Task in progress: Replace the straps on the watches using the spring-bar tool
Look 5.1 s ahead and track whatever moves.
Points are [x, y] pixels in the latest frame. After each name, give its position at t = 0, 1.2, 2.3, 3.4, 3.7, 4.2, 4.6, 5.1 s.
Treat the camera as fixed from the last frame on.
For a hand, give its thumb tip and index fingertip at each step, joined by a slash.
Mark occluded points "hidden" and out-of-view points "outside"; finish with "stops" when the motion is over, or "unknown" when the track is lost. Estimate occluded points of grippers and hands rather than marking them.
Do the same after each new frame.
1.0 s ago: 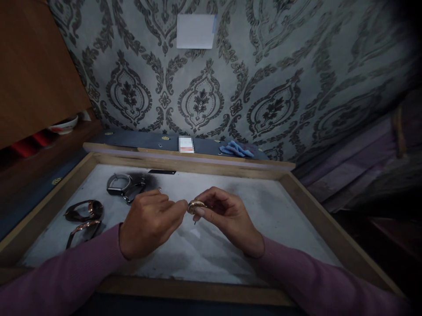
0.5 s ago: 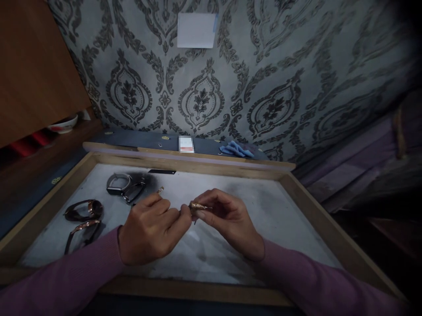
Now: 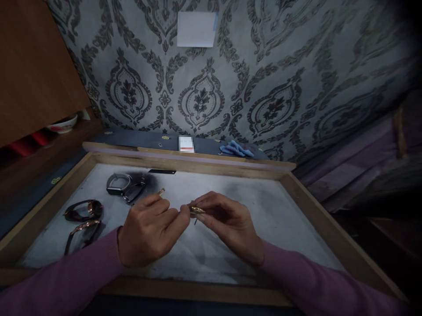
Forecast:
right hand: [198, 216]/[196, 212] [199, 226]/[193, 229] [199, 216]/[199, 215] [201, 219]/[198, 225] [202, 220]/[196, 226] [203, 221]/[200, 227] [202, 219]/[202, 219] [200, 218]/[200, 217]

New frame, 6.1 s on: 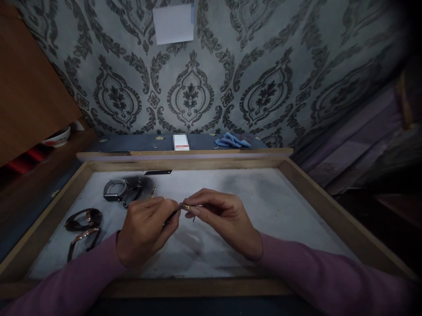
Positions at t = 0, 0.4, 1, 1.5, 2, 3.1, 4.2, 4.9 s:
left hand: [177, 207]/[178, 217] [177, 208]/[179, 220] [178, 210]/[179, 216] [179, 207]/[178, 211] [186, 213]/[182, 214] [178, 210]/[179, 218] [180, 211]/[179, 217] [183, 215]/[191, 210]
right hand: [190, 210]/[185, 206] [190, 214]/[184, 211] [192, 216]/[186, 214] [190, 215]/[179, 209] [191, 213]/[185, 214] [188, 212]/[186, 200] [190, 215]/[184, 194] [190, 218]/[178, 196]

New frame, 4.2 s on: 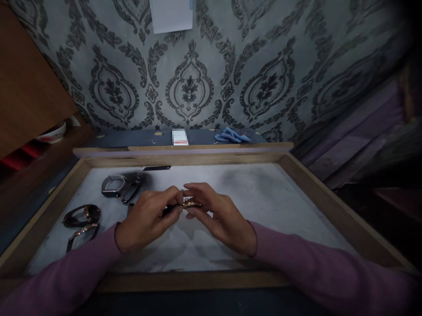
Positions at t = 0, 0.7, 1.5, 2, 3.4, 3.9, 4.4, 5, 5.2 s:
gold watch with black strap: [189, 204] [188, 207] [187, 210] [183, 215] [179, 210] [184, 206] [189, 201] [188, 204] [191, 206]
left hand: [179, 206]/[179, 212] [182, 209]/[190, 205] [179, 214]/[182, 211] [182, 207]/[181, 221] [179, 211]/[176, 215] unknown
right hand: [190, 210]/[183, 188] [190, 212]/[177, 191] [190, 216]/[178, 205] [185, 214]/[185, 218] [182, 213]/[177, 210] unknown

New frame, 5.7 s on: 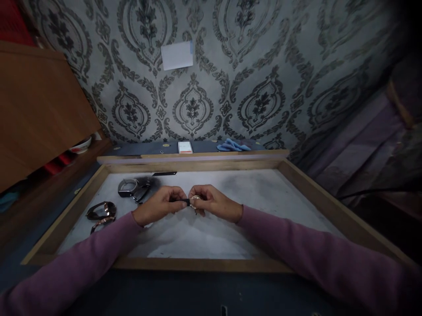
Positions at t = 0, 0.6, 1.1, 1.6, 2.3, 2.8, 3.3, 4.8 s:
gold watch with black strap: [192, 201] [191, 201] [185, 195] [185, 188] [181, 189] [194, 212] [247, 203] [279, 179]
left hand: [191, 207]/[186, 205] [192, 205]/[185, 205] [187, 196]/[182, 199] [183, 191]/[183, 192] [176, 193]/[178, 194] [200, 218]/[195, 215] [263, 205]/[250, 202] [305, 174]/[301, 170]
right hand: [189, 204]/[192, 203] [185, 202]/[189, 203] [188, 191]/[188, 197] [182, 216]/[180, 205] [183, 229]/[186, 224] [211, 219]/[205, 218] [268, 214]/[263, 206] [302, 195]/[307, 188]

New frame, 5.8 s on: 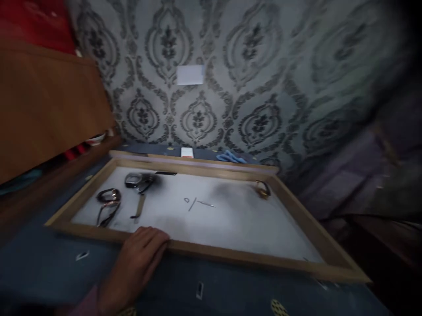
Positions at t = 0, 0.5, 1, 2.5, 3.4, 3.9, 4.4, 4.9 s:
loose olive watch strap: [140, 207] [151, 207] [160, 208] hidden hidden hidden hidden [103, 185]
left hand: [162, 244]/[169, 242] [136, 221]/[141, 216] [154, 214]/[154, 215] [139, 176]/[144, 175] unknown

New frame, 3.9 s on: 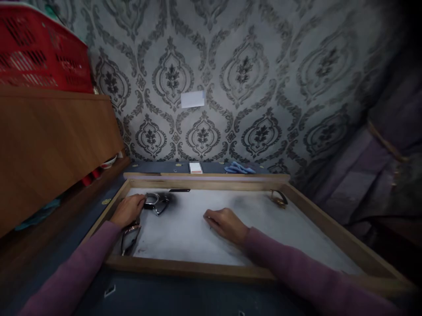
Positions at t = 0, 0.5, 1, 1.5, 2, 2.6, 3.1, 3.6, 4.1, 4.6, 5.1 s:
black watch with round silver case: [162, 205] [162, 205] [163, 203] [198, 206] [209, 207] [206, 212] [201, 214] [203, 215] [200, 212] [204, 212] [205, 209]
left hand: [144, 200]/[146, 203] [144, 205]/[149, 203] [154, 209]/[160, 208] [195, 219]/[199, 220] [209, 197]/[209, 201] [208, 203]/[207, 205] [209, 203]/[207, 208] [208, 209]/[208, 212] [208, 204]/[206, 208] [202, 200]/[204, 202] [204, 196]/[205, 198]
right hand: [207, 217]/[207, 222] [207, 213]/[207, 220] [207, 215]/[206, 221] [200, 204]/[196, 210] [217, 202]/[214, 204] [213, 198]/[211, 202] [208, 204]/[208, 204] [209, 201]/[211, 204] [208, 208]/[208, 203] [207, 210]/[210, 211] [213, 197]/[214, 201]

